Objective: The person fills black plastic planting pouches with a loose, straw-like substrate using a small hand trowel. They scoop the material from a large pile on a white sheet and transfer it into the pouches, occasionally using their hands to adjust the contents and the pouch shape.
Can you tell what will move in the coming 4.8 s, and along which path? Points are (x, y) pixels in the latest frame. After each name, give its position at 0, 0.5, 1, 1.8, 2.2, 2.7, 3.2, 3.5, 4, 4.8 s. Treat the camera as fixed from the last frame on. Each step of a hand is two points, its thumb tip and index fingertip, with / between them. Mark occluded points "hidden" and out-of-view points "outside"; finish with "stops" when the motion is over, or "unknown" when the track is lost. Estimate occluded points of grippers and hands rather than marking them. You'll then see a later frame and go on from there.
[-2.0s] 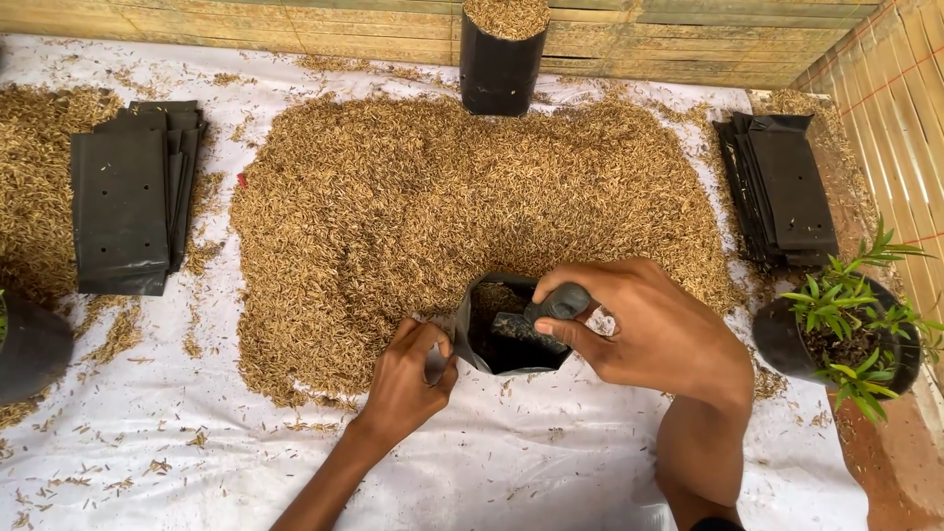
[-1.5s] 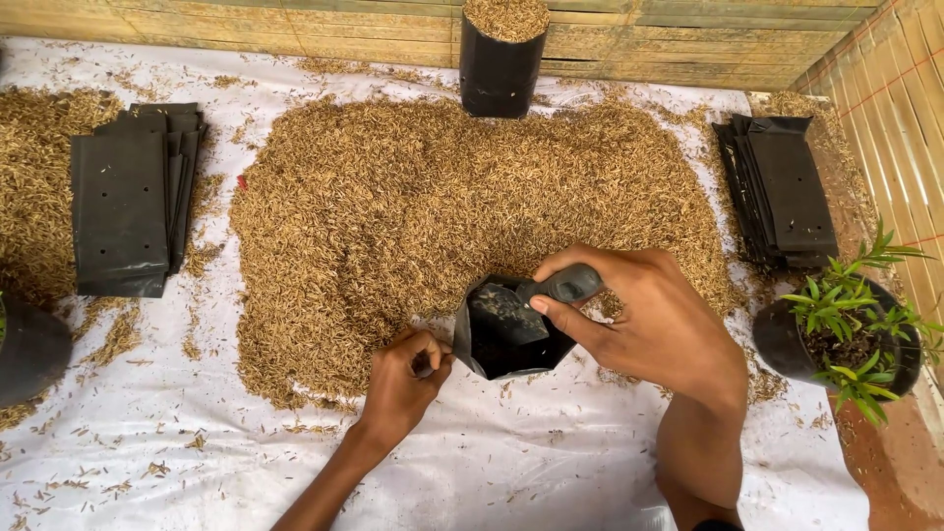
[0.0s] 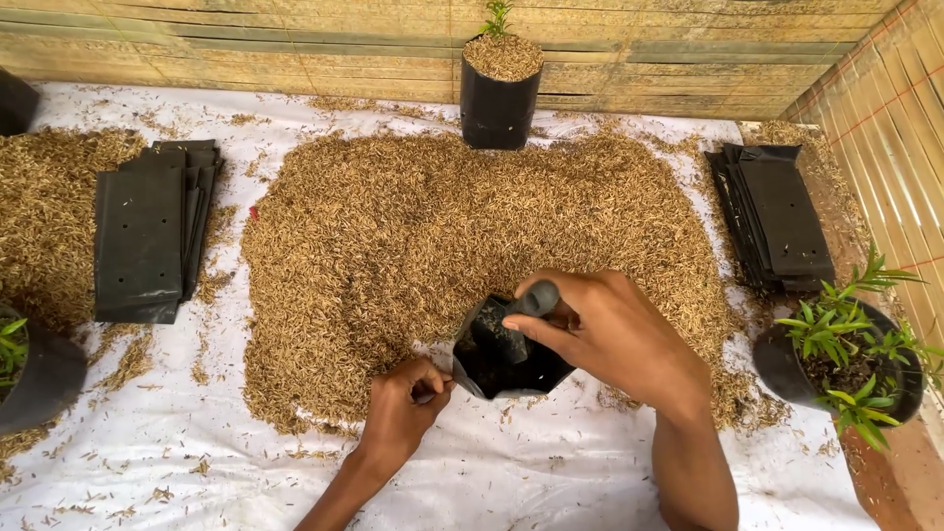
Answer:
small black hand trowel: (516, 317) (533, 307) (543, 296) (691, 227) (660, 219) (550, 230) (542, 231) (583, 227) (613, 258) (520, 319)
left hand: (444, 392)/(443, 393) (444, 392)/(446, 390) (446, 392)/(449, 388) (446, 396)/(449, 391) (454, 405)/(462, 411) (463, 414)/(467, 414) (462, 413)/(465, 415) (461, 409)/(466, 411) (484, 326)/(451, 343) (458, 309)/(459, 318)
right hand: (519, 326)/(522, 312) (534, 299)/(546, 284) (545, 279)/(563, 271) (756, 183)/(768, 203) (706, 190)/(714, 198) (585, 203)/(581, 194) (584, 198)/(579, 203) (631, 181)/(624, 183) (668, 202)/(663, 201) (509, 322)/(524, 307)

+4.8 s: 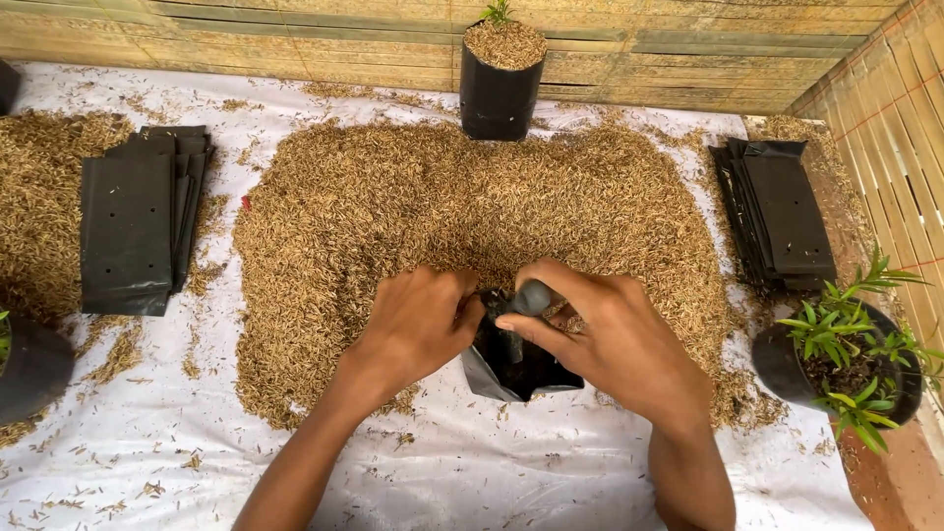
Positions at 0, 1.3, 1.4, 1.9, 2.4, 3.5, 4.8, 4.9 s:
small black hand trowel: (518, 316) (527, 319) (527, 316) (548, 317) (531, 316) (527, 342) (539, 322) (529, 323)
left hand: (454, 303)/(455, 312) (449, 303)/(444, 316) (451, 303)/(446, 316) (470, 330)/(485, 327) (438, 374)/(482, 368) (468, 389)/(485, 388) (443, 306)/(454, 290) (451, 306)/(467, 279)
right hand: (506, 318)/(522, 303) (529, 334)/(542, 305) (526, 327)/(545, 295) (555, 326)/(566, 306) (543, 338)/(537, 298) (532, 370)/(521, 340) (543, 320)/(560, 299) (529, 338)/(539, 321)

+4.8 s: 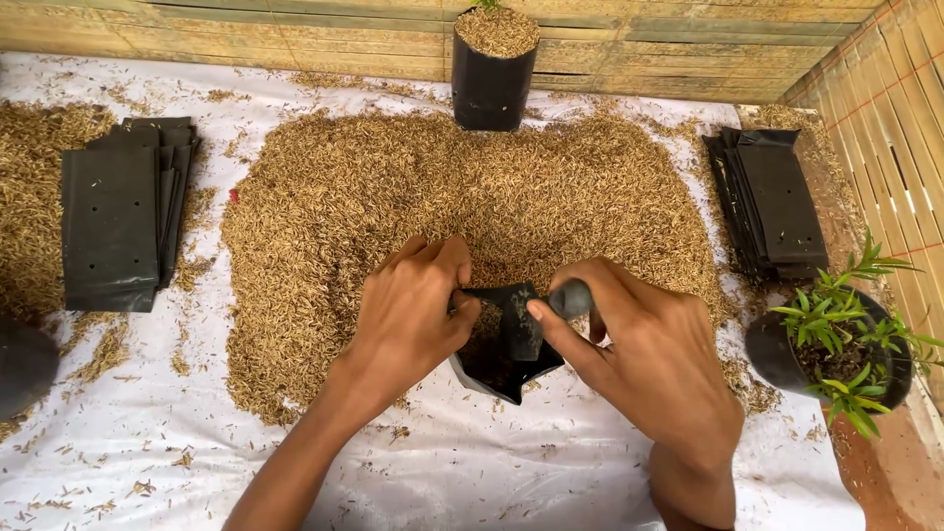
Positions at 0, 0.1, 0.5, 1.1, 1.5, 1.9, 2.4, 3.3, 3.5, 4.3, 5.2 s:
small black hand trowel: (538, 311) (528, 313) (532, 303) (530, 319) (523, 319) (528, 316) (707, 267) (615, 210) (601, 263) (530, 271) (558, 263)
open black plastic planting pouch: (504, 344) (501, 342) (498, 333) (503, 336) (498, 337) (500, 338) (523, 329) (390, 298) (389, 300) (390, 300) (398, 304)
left hand: (440, 298)/(451, 281) (448, 297)/(464, 271) (473, 280)/(498, 271) (458, 290)/(485, 258) (458, 288)/(487, 256) (458, 289)/(485, 248) (548, 391)/(510, 365) (342, 307)/(370, 299) (327, 323)/(367, 280) (328, 312)/(376, 283) (334, 328)/(381, 285)
right hand: (542, 309)/(559, 288) (528, 327)/(537, 310) (548, 330)/(540, 300) (554, 355)/(542, 306) (542, 352)/(534, 308) (545, 347)/(536, 300) (801, 285)/(790, 248) (659, 173)/(652, 187) (620, 214)/(615, 220) (548, 222)/(547, 227) (580, 218)/(584, 231)

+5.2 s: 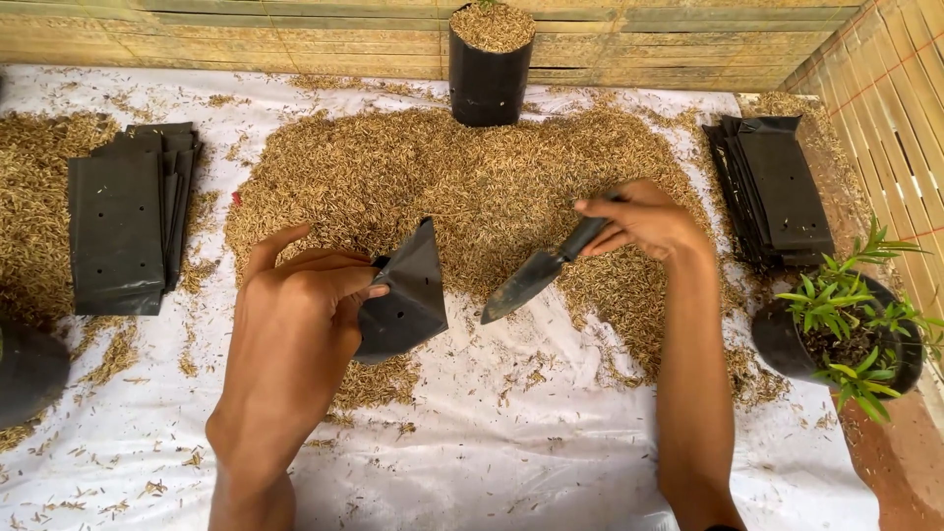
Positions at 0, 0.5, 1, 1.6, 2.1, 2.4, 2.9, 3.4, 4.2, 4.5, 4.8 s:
small black hand trowel: (561, 257) (591, 215) (579, 224) (556, 236) (542, 230) (547, 215) (618, 204) (644, 256) (561, 296) (562, 312) (561, 317)
open black plastic planting pouch: (401, 298) (464, 312) (554, 328) (528, 316) (547, 327) (549, 321) (540, 329) (540, 329) (536, 334) stops
left hand: (338, 323)/(383, 280) (450, 315)/(466, 306) (528, 340)/(538, 328) (512, 401)/(535, 384) (551, 337)/(538, 314) (544, 358)/(547, 309) (507, 315)/(453, 362) (489, 346)/(461, 377) (444, 364)/(468, 370) (445, 376)/(448, 399) (433, 378)/(441, 394)
right hand: (581, 210)/(586, 224) (635, 163)/(626, 174) (613, 187)/(612, 196) (591, 210)/(582, 207) (593, 204)/(583, 195) (597, 196)/(590, 189) (688, 179)/(679, 169) (718, 219)/(713, 214) (594, 285)/(578, 272) (588, 316)/(577, 288) (581, 327)/(582, 294)

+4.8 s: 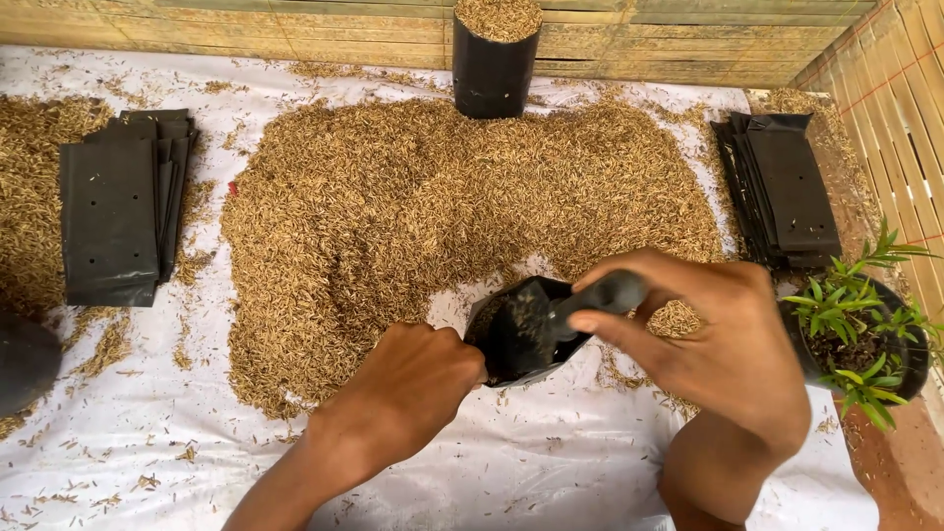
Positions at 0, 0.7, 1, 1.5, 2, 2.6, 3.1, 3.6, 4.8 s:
small black hand trowel: (561, 313) (528, 323) (532, 314) (541, 312) (553, 294) (558, 299) (541, 317) (540, 307) (689, 204)
left hand: (430, 373)/(438, 390) (432, 362)/(450, 367) (433, 363)/(455, 369) (435, 371)/(470, 349) (450, 358)/(451, 382) (454, 363)/(462, 373) (451, 357)/(461, 370) (451, 366)/(450, 391) (519, 471)/(538, 416)
right hand: (581, 324)/(582, 290) (541, 352)/(529, 307) (545, 332)/(543, 302) (548, 311)/(555, 294) (553, 287)/(566, 266) (557, 286)/(569, 277) (547, 332)/(541, 307) (553, 316)/(543, 285) (769, 186)/(773, 166)

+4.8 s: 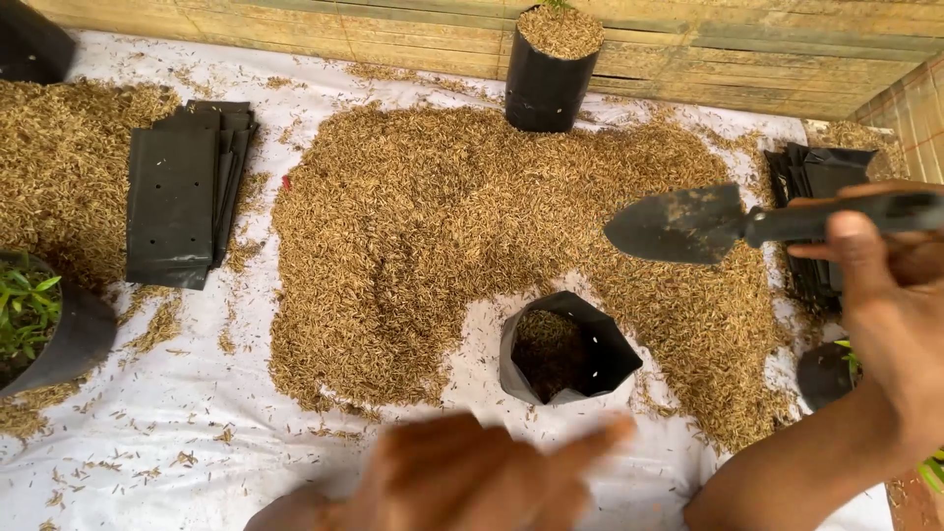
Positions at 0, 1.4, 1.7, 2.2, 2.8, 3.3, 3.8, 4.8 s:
small black hand trowel: (752, 226) (644, 222) (659, 253) (614, 284) (672, 291) (624, 296) (620, 299) (579, 304)
open black plastic planting pouch: (566, 350) (566, 350) (569, 350) (572, 348) (569, 343) (567, 339) (561, 337) (550, 335)
left hand: (580, 486)/(606, 433) (545, 311)/(496, 320) (521, 295)/(511, 321) (522, 306)/(506, 335) (520, 298)/(511, 318) (512, 293)/(495, 321) (502, 310)/(485, 334) (492, 293)/(495, 293)
right hand: (845, 214)/(851, 194) (706, 196)/(704, 186) (724, 225)/(718, 200) (669, 246)/(651, 224) (737, 267)/(771, 235) (652, 313)/(653, 267) (666, 319)/(652, 274) (632, 313)/(600, 270)

